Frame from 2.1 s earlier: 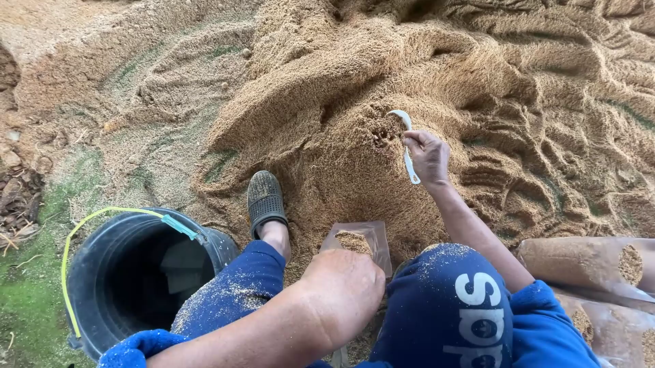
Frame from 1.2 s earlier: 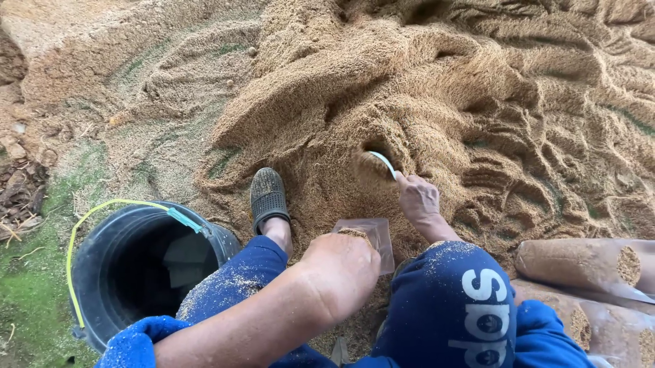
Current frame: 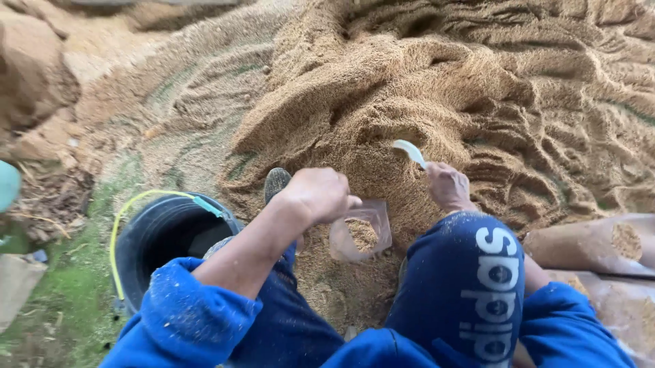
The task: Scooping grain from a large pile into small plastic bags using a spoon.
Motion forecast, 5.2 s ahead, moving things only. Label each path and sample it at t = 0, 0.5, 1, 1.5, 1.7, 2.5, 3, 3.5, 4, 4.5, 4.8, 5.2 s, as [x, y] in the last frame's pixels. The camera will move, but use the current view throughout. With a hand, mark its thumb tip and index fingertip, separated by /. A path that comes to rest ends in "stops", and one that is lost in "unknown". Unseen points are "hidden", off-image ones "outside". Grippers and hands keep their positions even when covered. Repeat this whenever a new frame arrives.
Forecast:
white plastic spoon: [413, 152] [437, 180] [418, 176] [421, 167] [435, 157] [413, 162] [367, 185] [445, 161] [406, 168] [422, 152] [417, 157] [364, 186]
clear plastic bag of grain: [360, 231] [352, 233] [356, 224] [347, 219] [346, 218] [349, 213] [349, 211] [359, 212] [360, 210] [354, 209] stops
left hand: [353, 205]/[332, 206] [322, 214]/[311, 203] [329, 195]/[321, 193] [336, 194]/[333, 184] [334, 194]/[334, 198] [330, 193]/[331, 194] [333, 189]/[332, 193] [339, 199]/[337, 204] [338, 201]/[336, 205] [330, 200]/[329, 201] [331, 206]/[329, 202] [334, 199]/[333, 201]
right hand: [432, 172]/[427, 170] [450, 193]/[447, 187] [422, 181]/[419, 176] [434, 175]/[431, 167] [446, 163]/[442, 154] [438, 167]/[428, 159] [384, 192]/[386, 192] [460, 163]/[459, 160] [410, 177]/[409, 168] [435, 160]/[432, 151] [437, 162]/[432, 154] [387, 187]/[385, 193]

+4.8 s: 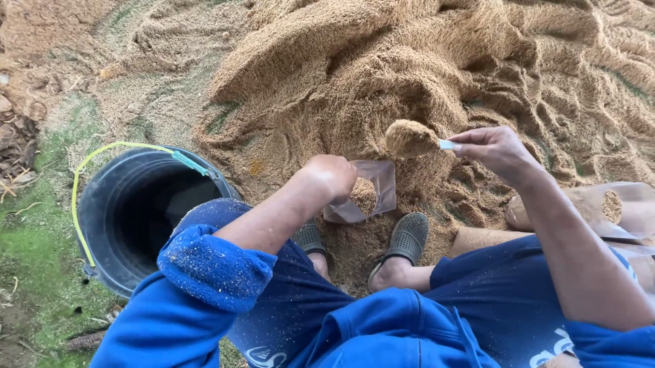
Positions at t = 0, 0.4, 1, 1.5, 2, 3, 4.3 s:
white plastic spoon: [434, 143] [378, 175] [450, 144] [405, 166] [420, 149] [386, 166] [441, 150]
left hand: [338, 194]/[335, 189] [341, 186]/[339, 187] [349, 199]/[340, 192] [340, 180]/[336, 190] [340, 186]/[336, 189] [344, 198]/[340, 184] [347, 187]/[343, 197]
right hand: [457, 151]/[450, 141] [404, 178]/[400, 183] [466, 152]/[465, 149] [406, 175]/[404, 166] [434, 160]/[432, 148] [412, 179]/[412, 180] [452, 157]/[449, 153]

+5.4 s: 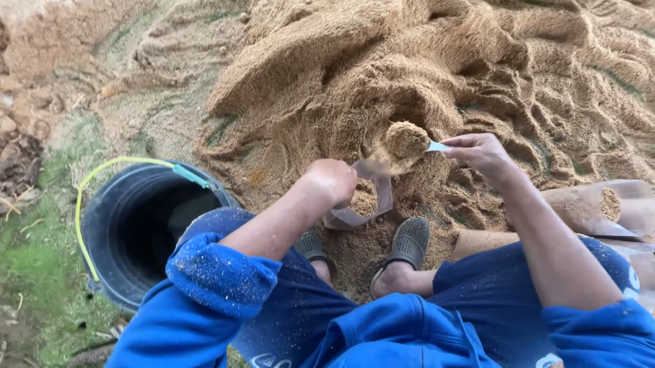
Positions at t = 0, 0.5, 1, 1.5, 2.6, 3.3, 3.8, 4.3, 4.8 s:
white plastic spoon: [429, 146] [385, 173] [431, 136] [394, 167] [411, 163] [364, 193] [373, 190] [385, 181] [385, 176]
clear plastic bag of grain: [362, 196] [361, 198] [367, 191] [365, 192] [358, 195] [357, 208] [356, 202] [355, 202] [344, 197]
left hand: [337, 192]/[334, 191] [339, 190]/[337, 187] [345, 191]/[341, 192] [347, 187]/[344, 194] [343, 165]/[342, 169] [331, 184]/[329, 191] [332, 180]/[332, 187] [333, 173]/[332, 178] [314, 181]/[314, 186]
right hand: [446, 155]/[443, 144] [413, 176]/[409, 183] [453, 146]/[452, 138] [395, 176]/[396, 168] [437, 172]/[432, 162] [390, 200]/[388, 207] [394, 190]/[396, 195] [408, 179]/[408, 182] [416, 177]/[412, 173]

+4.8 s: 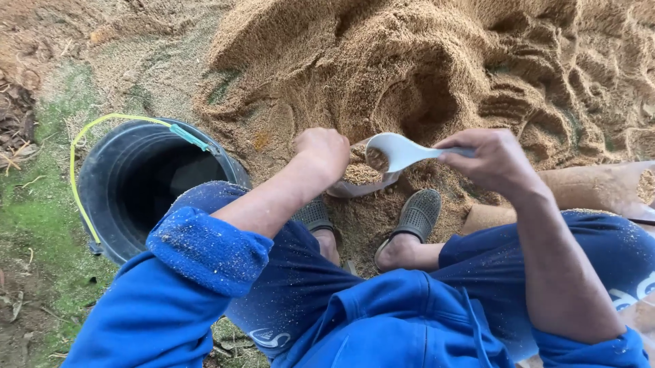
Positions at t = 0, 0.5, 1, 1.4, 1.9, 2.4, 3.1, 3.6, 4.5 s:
white plastic spoon: [409, 153] [419, 160] [381, 183] [379, 175] [380, 164] [401, 155] [406, 143] [411, 124] [415, 157]
clear plastic bag of grain: [360, 173] [362, 180] [359, 218] [361, 209] [373, 195] [385, 176] [363, 168] stops
left hand: [329, 154]/[328, 159] [334, 167]/[328, 172] [329, 204]/[326, 211] [330, 204]/[328, 213] [348, 202]/[343, 201] [356, 171]/[355, 175] [339, 128]/[338, 134] [355, 118]/[352, 120] [365, 110]/[360, 110]
right hand: [444, 156]/[440, 151] [437, 167]/[440, 169] [397, 187]/[395, 186] [386, 179]/[387, 177] [380, 168]/[380, 165] [401, 161]/[404, 158] [413, 152]/[414, 146] [422, 144]/[422, 139] [437, 178]/[435, 167]

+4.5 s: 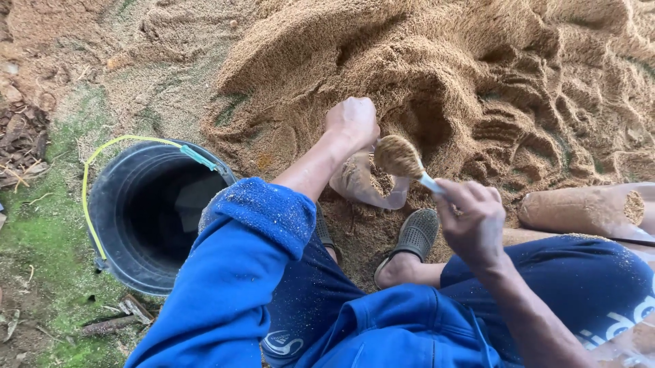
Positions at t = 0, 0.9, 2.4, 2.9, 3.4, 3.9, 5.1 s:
white plastic spoon: [418, 174] [389, 136] [377, 148] [390, 140] [391, 141] [402, 140] [391, 131]
clear plastic bag of grain: [368, 180] [369, 177] [369, 206] [370, 198] [371, 201] [389, 204] [380, 185]
left hand: [369, 128]/[364, 128] [360, 135]/[357, 138] [338, 218]/[330, 222] [339, 201]/[335, 197] [341, 205]/[332, 207] [362, 201]/[354, 206] [368, 178]/[354, 194]
right hand: [438, 194]/[437, 184] [403, 163]/[400, 169] [398, 184]/[394, 188] [403, 174]/[399, 176] [402, 176]/[397, 180] [410, 171]/[405, 182] [408, 159]/[404, 160]

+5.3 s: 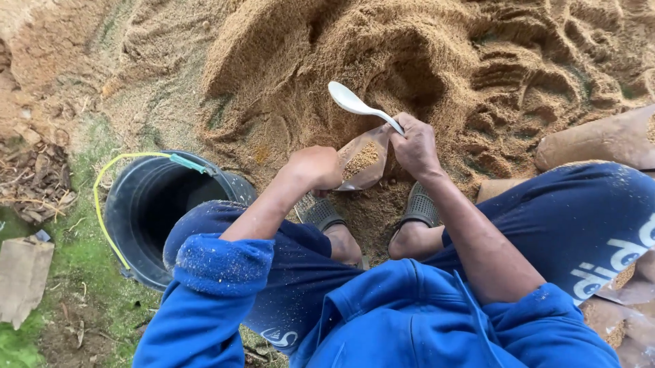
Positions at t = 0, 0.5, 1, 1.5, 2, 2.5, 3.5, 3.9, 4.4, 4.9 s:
white plastic spoon: [361, 107] [357, 103] [360, 104] [411, 102] [413, 101] [418, 136] [399, 115] [411, 110] [404, 159] [390, 144]
clear plastic bag of grain: [360, 160] [360, 162] [362, 165] [371, 176] [371, 176] [371, 176] [363, 181] [366, 175] [364, 180] [356, 173]
left hand: [335, 179]/[326, 192] [340, 181]/[331, 188] [349, 169]/[329, 166] [364, 151]/[363, 160] [452, 312]/[483, 300] [370, 174]/[361, 172] [334, 169]/[336, 175] [337, 159]/[337, 162] [336, 153]/[336, 156] [336, 151]/[329, 152]
right hand: [386, 129]/[384, 132] [382, 128]/[380, 134] [379, 124]/[382, 127] [426, 115]/[422, 126] [432, 114]/[426, 121] [435, 157]/[429, 163] [418, 131]/[413, 123] [435, 127]/[426, 117] [436, 172]/[424, 163] [423, 161]/[414, 159]

